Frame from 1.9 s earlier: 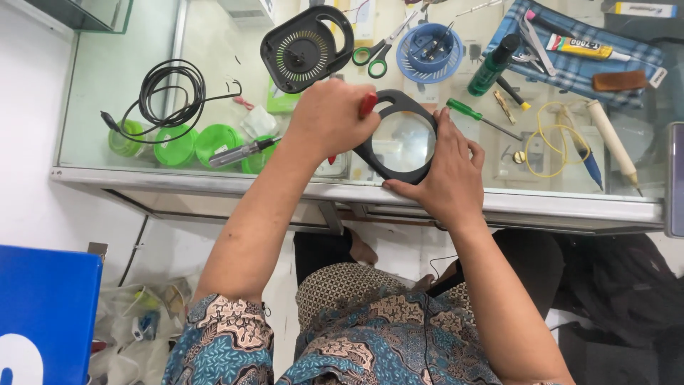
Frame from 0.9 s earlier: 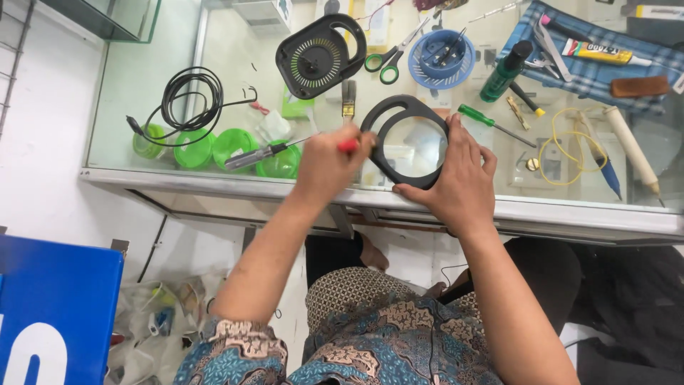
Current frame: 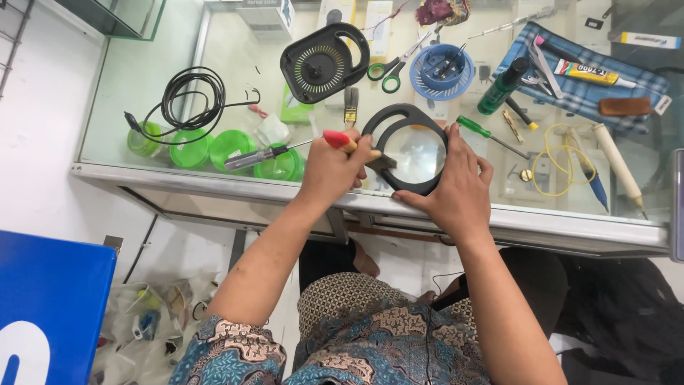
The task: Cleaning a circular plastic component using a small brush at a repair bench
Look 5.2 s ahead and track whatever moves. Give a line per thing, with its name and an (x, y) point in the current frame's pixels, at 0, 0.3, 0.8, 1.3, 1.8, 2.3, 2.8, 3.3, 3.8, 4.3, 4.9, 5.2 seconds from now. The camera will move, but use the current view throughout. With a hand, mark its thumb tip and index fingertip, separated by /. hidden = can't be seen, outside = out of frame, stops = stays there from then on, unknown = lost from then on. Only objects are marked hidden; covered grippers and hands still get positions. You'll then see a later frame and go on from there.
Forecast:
small wooden brush with red-tipped handle: (360, 151) (384, 107) (401, 98) (421, 103) (404, 83) (415, 77) (360, 128) (351, 160) (342, 178) (363, 191) (356, 178) (360, 150)
left hand: (370, 142)/(366, 159) (398, 98)/(389, 101) (419, 88)/(392, 108) (437, 88)/(408, 122) (408, 72)/(394, 96) (422, 67)/(405, 92) (373, 119)/(352, 140) (359, 147)/(357, 162) (351, 173)/(352, 164) (375, 183)/(376, 186) (364, 164)/(369, 177) (366, 140)/(369, 152)
right hand: (395, 198)/(456, 126) (394, 198)/(458, 124) (394, 199)/(458, 125) (393, 195)/(458, 124) (394, 197)/(460, 125) (395, 195)/(462, 123) (395, 195)/(462, 123) (396, 200)/(460, 125) (413, 180)/(447, 145) (426, 158)/(435, 120) (423, 158)/(446, 116) (424, 157)/(448, 115)

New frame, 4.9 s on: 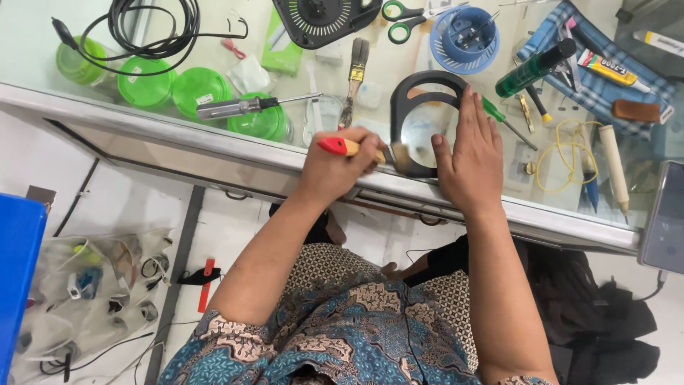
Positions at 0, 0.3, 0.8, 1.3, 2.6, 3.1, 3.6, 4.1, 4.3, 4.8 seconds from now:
small wooden brush with red-tipped handle: (364, 152) (374, 119) (382, 110) (397, 77) (404, 70) (356, 191) (360, 209) (348, 165) (345, 160) (342, 175)
black plastic frame with circular opening: (430, 124) (430, 125) (431, 125) (430, 129) (426, 133) (430, 129) (421, 143) (423, 138) (424, 137) (426, 145)
left hand: (378, 137)/(379, 152) (384, 108)/(383, 123) (401, 100)/(398, 117) (405, 63)/(388, 89) (411, 60)/(387, 86) (363, 177)/(376, 183) (369, 210)/(369, 182) (358, 165)/(359, 151) (359, 161)/(359, 151) (354, 173)/(355, 155)
right hand: (435, 137)/(468, 93) (437, 137)/(471, 93) (434, 137)/(477, 91) (420, 146)/(471, 90) (409, 161)/(480, 89) (440, 133)/(488, 93) (438, 186)/(430, 143) (410, 190)/(422, 143) (410, 193)/(425, 141) (401, 182)/(454, 141)

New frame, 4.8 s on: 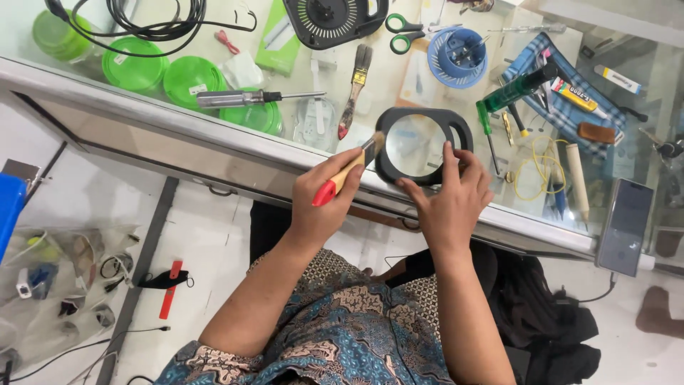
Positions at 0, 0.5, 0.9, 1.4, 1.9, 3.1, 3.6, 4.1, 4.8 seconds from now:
small wooden brush with red-tipped handle: (349, 169) (360, 163) (403, 177) (389, 125) (451, 118) (415, 138) (365, 113) (381, 134) (390, 126)
black plastic frame with circular opening: (423, 147) (430, 130) (435, 125) (436, 123) (453, 127) (452, 131) (438, 125) (436, 132) (435, 134)
left hand: (361, 167)/(363, 151) (373, 164)/(377, 145) (414, 183)/(420, 168) (411, 116)/(397, 126) (472, 113)/(455, 122) (426, 129)/(421, 136) (356, 105)/(364, 101) (397, 131)/(402, 122) (399, 129)/(405, 112)
right hand: (398, 181)/(450, 145) (442, 178)/(444, 149) (436, 175)/(443, 150) (433, 177)/(485, 127) (436, 177)/(512, 124) (436, 183)/(515, 122) (463, 155)/(483, 150) (476, 145)/(486, 128) (481, 150)/(477, 112)

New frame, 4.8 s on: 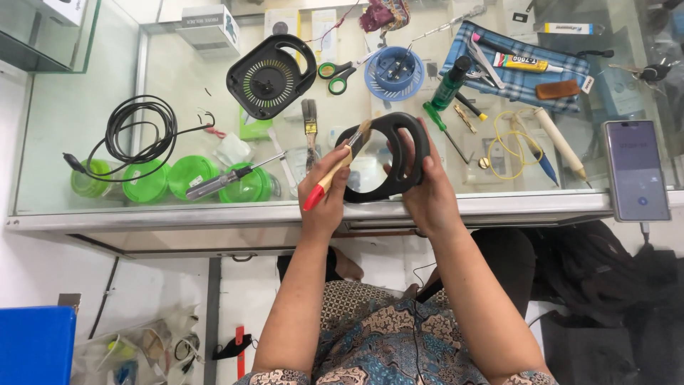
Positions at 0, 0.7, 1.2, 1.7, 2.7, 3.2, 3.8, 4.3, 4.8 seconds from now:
small wooden brush with red-tipped handle: (337, 166) (338, 182) (337, 175) (344, 157) (329, 141) (343, 185) (366, 184) (371, 182) (375, 182)
black plastic frame with circular opening: (382, 157) (362, 166) (409, 156) (402, 169) (404, 175) (399, 174) (406, 175) (408, 173) (411, 177)
left hand: (345, 166)/(347, 149) (345, 173)/(357, 172) (330, 167)/(341, 161) (358, 149)/(364, 143) (335, 127)/(350, 143) (355, 171)/(355, 174) (379, 168)/(377, 159) (384, 168)/(384, 160) (387, 179)/(393, 172)
right hand: (427, 157)/(420, 122) (383, 228)/(389, 105) (470, 154)/(407, 85) (451, 134)/(372, 115) (439, 131)/(357, 132) (441, 129)/(358, 127) (446, 137)/(373, 128) (440, 130)/(365, 137) (436, 127)/(364, 135)

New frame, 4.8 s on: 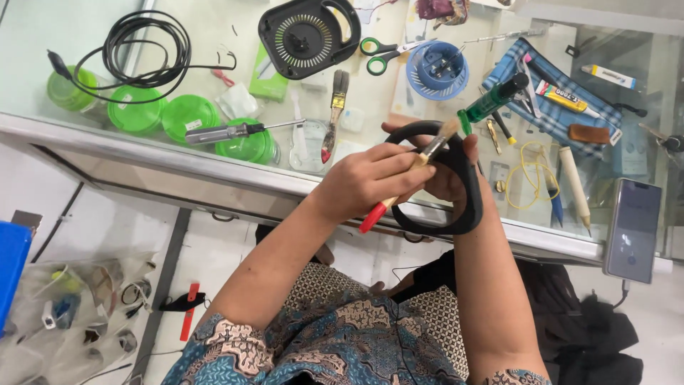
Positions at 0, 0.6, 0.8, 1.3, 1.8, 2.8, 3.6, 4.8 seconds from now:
small wooden brush with red-tipped handle: (411, 174) (381, 127) (396, 140) (373, 146) (385, 216) (369, 208) (405, 185) (342, 108)
black plastic frame with circular opening: (434, 179) (427, 178) (426, 179) (427, 174) (430, 162) (434, 162) (427, 156) (408, 139)
left hand: (426, 175)/(434, 169) (402, 121)/(372, 145) (422, 125)/(396, 143) (391, 137)/(391, 138) (400, 205)/(408, 212) (388, 204)/(395, 205) (428, 212)/(421, 187) (373, 118)/(361, 94)
right hand: (477, 135)/(397, 122) (482, 145)/(393, 124) (472, 140)/(390, 131) (484, 140)/(393, 119) (492, 141)/(418, 101) (492, 133)/(409, 104) (493, 125)/(423, 101) (493, 117)/(419, 136)

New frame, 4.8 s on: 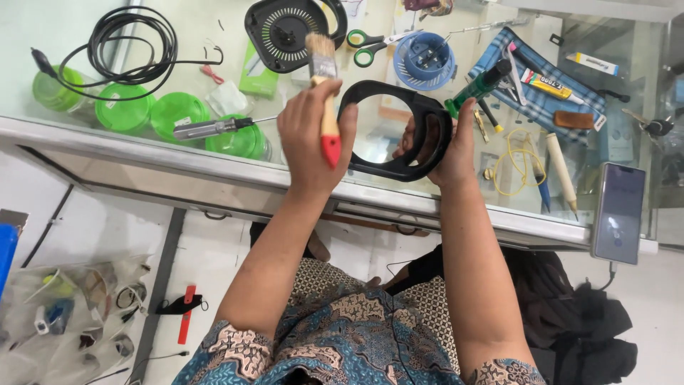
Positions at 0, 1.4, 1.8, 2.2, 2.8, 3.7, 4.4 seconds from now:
small wooden brush with red-tipped handle: (325, 98) (415, 173) (361, 186) (364, 188) (314, 174) (331, 173) (347, 133)
left hand: (356, 108)/(343, 84) (424, 168)/(435, 153) (354, 189)/(354, 189) (360, 192)/(372, 193) (330, 192)/(336, 178) (342, 170)/(346, 165) (348, 132)/(363, 111)
right hand: (475, 105)/(405, 127) (478, 109)/(405, 124) (477, 100)/(409, 131) (481, 105)/(406, 120) (469, 95)/(414, 129) (462, 92)/(408, 127) (468, 111)/(400, 142)

